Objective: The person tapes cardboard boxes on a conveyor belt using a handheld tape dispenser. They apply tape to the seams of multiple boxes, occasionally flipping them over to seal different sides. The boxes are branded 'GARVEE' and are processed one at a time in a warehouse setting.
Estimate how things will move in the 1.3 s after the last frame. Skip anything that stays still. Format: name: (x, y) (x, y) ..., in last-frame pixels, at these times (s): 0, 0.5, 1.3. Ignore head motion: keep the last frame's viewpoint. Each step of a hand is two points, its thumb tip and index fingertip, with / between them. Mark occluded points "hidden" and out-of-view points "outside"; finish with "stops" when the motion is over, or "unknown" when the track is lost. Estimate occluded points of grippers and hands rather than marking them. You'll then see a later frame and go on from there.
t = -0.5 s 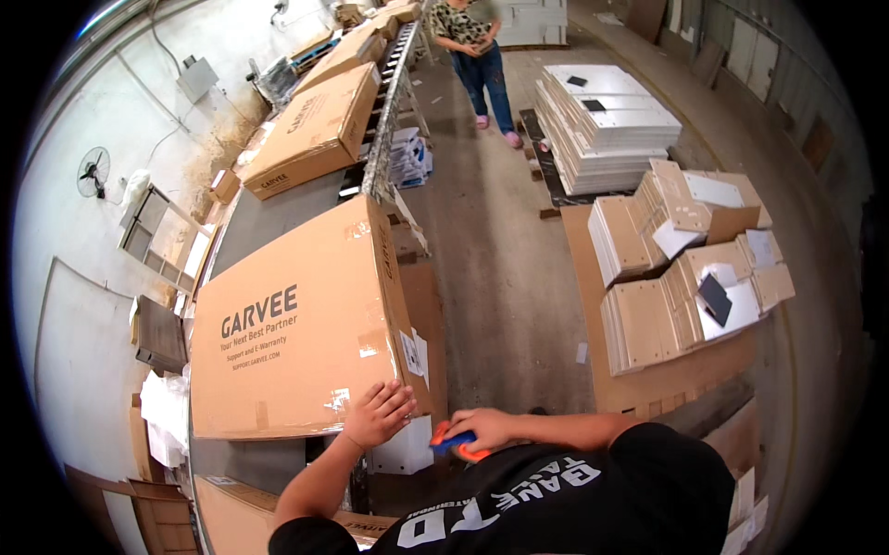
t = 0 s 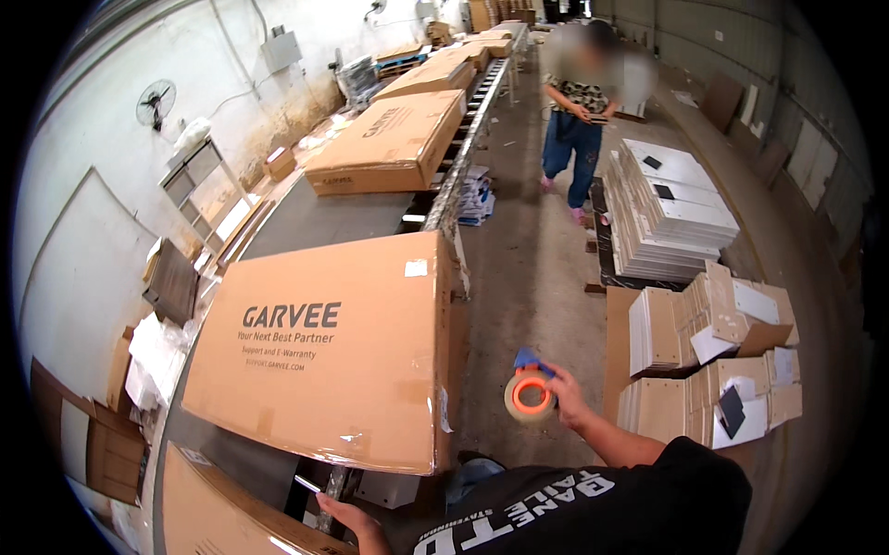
large GARVEE cardboard box: (326, 350) (315, 354) (317, 334)
orange and blue tape dispenser: (529, 388) (452, 299) (414, 221)
left hand: (320, 491)/(322, 483) (387, 466)/(403, 446) (437, 332)/(442, 323)
right hand: (544, 386)/(538, 365) (468, 291)/(459, 269) (421, 205)/(408, 211)

